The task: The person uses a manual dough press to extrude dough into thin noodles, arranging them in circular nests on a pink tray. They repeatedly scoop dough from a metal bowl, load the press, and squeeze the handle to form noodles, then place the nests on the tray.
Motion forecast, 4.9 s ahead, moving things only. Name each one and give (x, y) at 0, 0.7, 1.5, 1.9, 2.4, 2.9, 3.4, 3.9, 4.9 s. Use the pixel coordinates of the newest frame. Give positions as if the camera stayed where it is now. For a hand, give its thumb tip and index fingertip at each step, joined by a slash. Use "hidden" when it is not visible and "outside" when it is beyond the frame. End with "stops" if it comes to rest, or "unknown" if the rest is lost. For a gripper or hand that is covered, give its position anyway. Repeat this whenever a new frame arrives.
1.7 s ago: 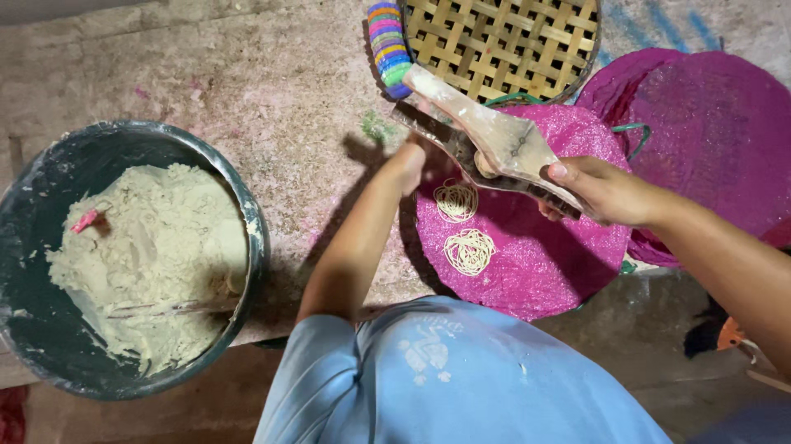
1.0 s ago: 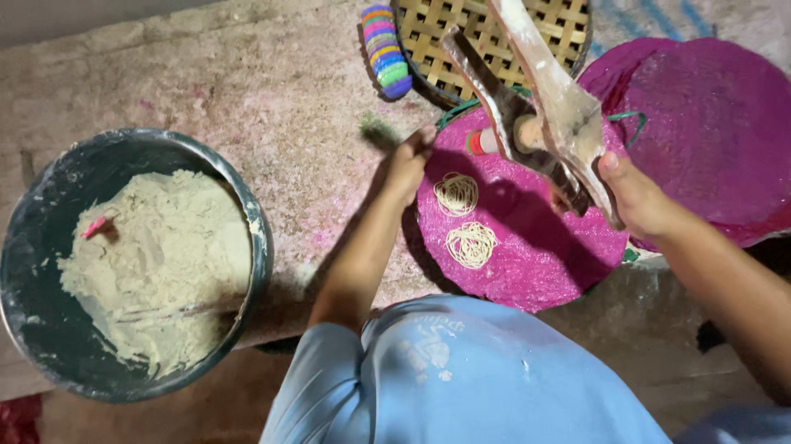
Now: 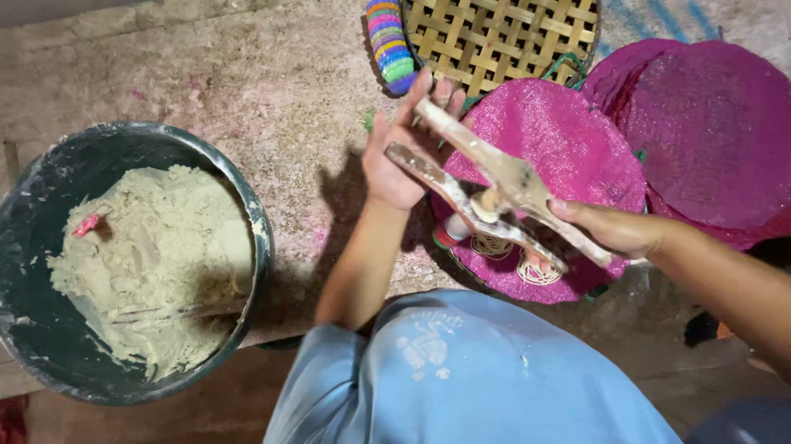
wooden dough press: (501, 197) (500, 145) (514, 132) (510, 119) (517, 118) (519, 97) (565, 122) (547, 169) (570, 147)
left hand: (375, 121)/(422, 89) (395, 79)/(415, 88) (393, 33)/(426, 32) (409, 40)/(430, 53) (417, 38)/(438, 50) (456, 53)/(490, 69) (458, 93)/(476, 64) (455, 79)/(479, 109) (496, 93)/(528, 120)
right hand: (560, 199)/(530, 234) (548, 163)/(553, 201) (577, 155)/(553, 192) (558, 134)/(555, 170) (565, 133)/(567, 170) (565, 120)/(560, 142) (617, 151)/(590, 177) (599, 187)/(593, 216) (620, 167)/(616, 191)

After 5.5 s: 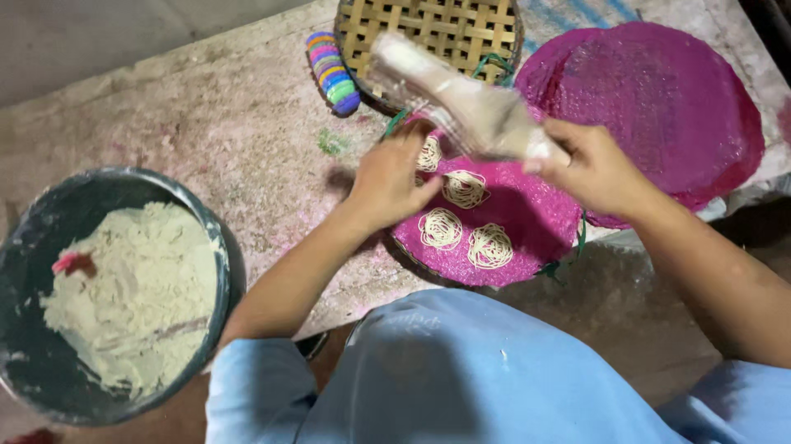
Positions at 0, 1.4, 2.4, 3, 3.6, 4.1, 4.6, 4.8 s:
wooden dough press: (482, 118) (34, 377) (35, 386) (122, 296) (114, 300) (108, 296) (20, 326) (49, 311)
flat dough spatula: (158, 335) (158, 335) (183, 311) (66, 318) (41, 365) (52, 355) (112, 336) (86, 266)
left hand: (440, 179)/(431, 135) (89, 364)/(82, 362) (71, 364)/(41, 372) (155, 309)/(101, 290) (151, 317)/(83, 296) (138, 310)/(67, 295) (50, 313)/outside (83, 303)/(14, 295)
right hand: (526, 170)/(532, 154) (135, 283)/(115, 265) (231, 277)/(197, 301) (122, 284)/(125, 273) (122, 315)/(106, 315) (130, 310)/(118, 307) (172, 309)/(136, 295) (153, 273)/(131, 255)

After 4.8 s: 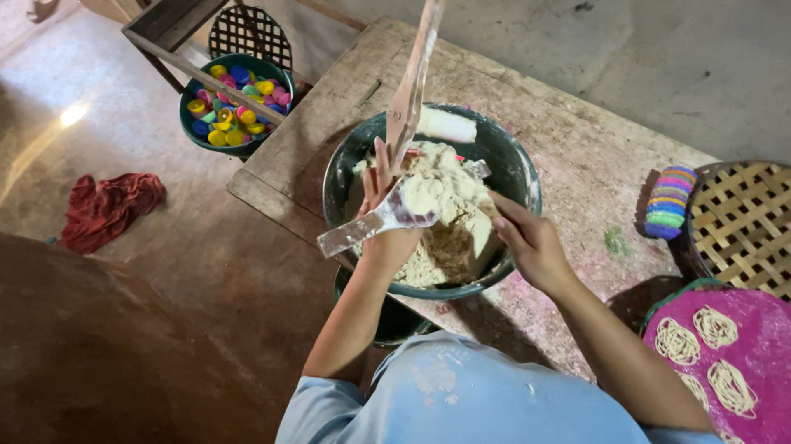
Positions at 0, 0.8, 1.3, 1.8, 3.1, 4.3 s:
wooden dough press: (405, 185) (630, 324) (736, 438) outside outside outside
round tray with pink liner and green handles: (735, 376) (735, 376) (735, 376) (723, 396) (717, 387) (717, 387)
flat dough spatula: (480, 191) (451, 281) stops
left hand: (422, 199)/(407, 160) (561, 347)/(578, 327) outside (677, 395)/(671, 328) (786, 356)/outside (736, 318)/(763, 344)
right hand: (487, 228)/(481, 203) (787, 312)/(717, 234) outside outside outside outside

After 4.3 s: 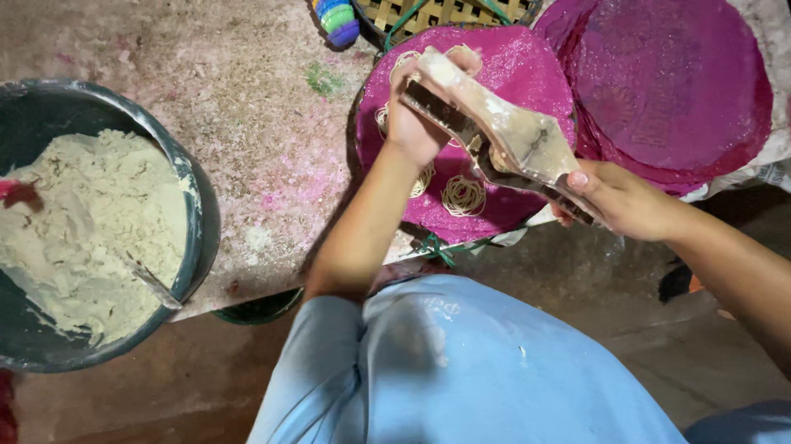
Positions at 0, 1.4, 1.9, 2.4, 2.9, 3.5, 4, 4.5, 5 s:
wooden dough press: (507, 146) (582, 135) (586, 127) (588, 113) (707, 134) (705, 149) (686, 163) (689, 165) (701, 183)
left hand: (417, 71)/(449, 77) (481, 40)/(497, 64) (485, 34)/(506, 51) (515, 111)/(519, 108) (358, 147)/(325, 112) (375, 180)/(353, 142) (384, 93)/(383, 63) (482, 240)/(485, 184) (527, 258)/(544, 204)
right hand: (571, 174)/(559, 209) (629, 161)/(630, 205) (635, 152)/(634, 187) (639, 146)/(623, 167) (744, 190)/(667, 176) (707, 205)/(651, 181) (684, 222)/(635, 188) (687, 225)/(638, 189) (694, 237)/(640, 207)

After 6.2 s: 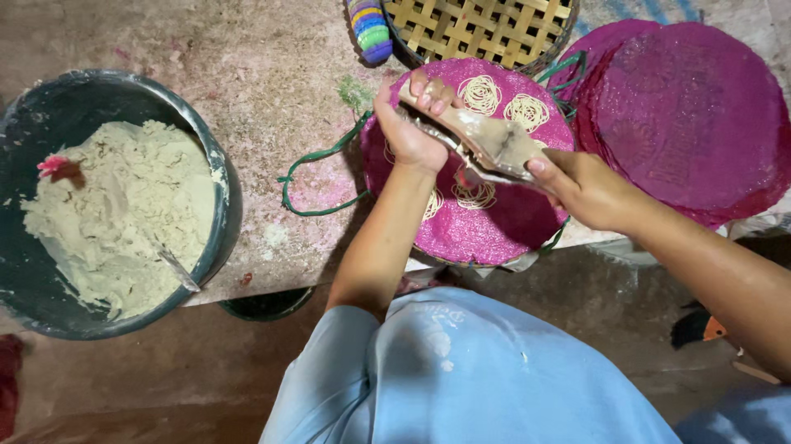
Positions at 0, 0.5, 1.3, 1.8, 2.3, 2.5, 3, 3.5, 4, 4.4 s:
wooden dough press: (488, 148) (504, 133) (562, 171) (575, 167) (587, 170) (597, 180) (599, 159) (466, 350) (404, 228) (420, 194)
left hand: (389, 81)/(417, 102) (421, 84)/(456, 96) (462, 83)/(493, 109) (477, 96)/(502, 118) (498, 94)/(520, 113) (505, 129)/(541, 152) (551, 215)/(561, 174) (457, 339)/(458, 325) (322, 256)/(343, 236) (398, 246)/(403, 212)
right hand: (539, 162)/(544, 175) (550, 151)/(548, 156) (616, 183)/(611, 223) (622, 181)/(621, 189) (638, 185)/(635, 197) (654, 200)/(644, 228) (641, 232)/(640, 210) (531, 359)/(543, 309) (575, 190)/(575, 173) (490, 200)/(480, 168)

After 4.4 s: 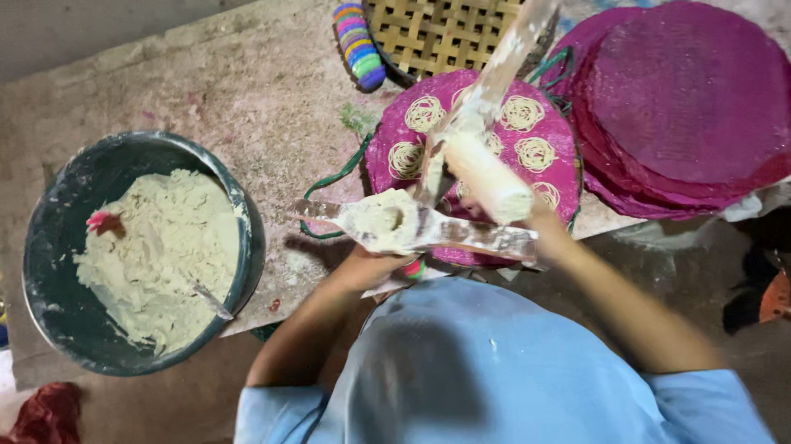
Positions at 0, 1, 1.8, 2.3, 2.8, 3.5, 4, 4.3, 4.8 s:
wooden dough press: (426, 203) (391, 169) (348, 198) (317, 201) (275, 219) (100, 334) outside (49, 360) (37, 351)
flat dough spatula: (211, 300) (211, 300) (211, 300) (211, 300) (211, 300) (211, 300) (211, 300) (209, 265) (109, 253)
small noodle nest: (544, 197) (544, 197) (544, 197) (527, 204) (547, 176) (411, 139) (95, 292) hidden hidden
left hand: (413, 256)/(414, 223) (416, 183)/(381, 133) (362, 238)/(364, 219) (338, 243)/(335, 216) (299, 258)/(296, 228) (156, 372)/(143, 321) (94, 433)/(94, 409) (99, 347)/(96, 338) (83, 333)/(77, 329)
right hand: (492, 199)/(478, 171) (432, 219)/(423, 205) (566, 201)/(561, 189) (527, 213)/(538, 197) (549, 187)/(562, 172) (424, 167)/(436, 131) (124, 317)/(83, 316) (196, 291)/(206, 270) (114, 256)/(91, 263)

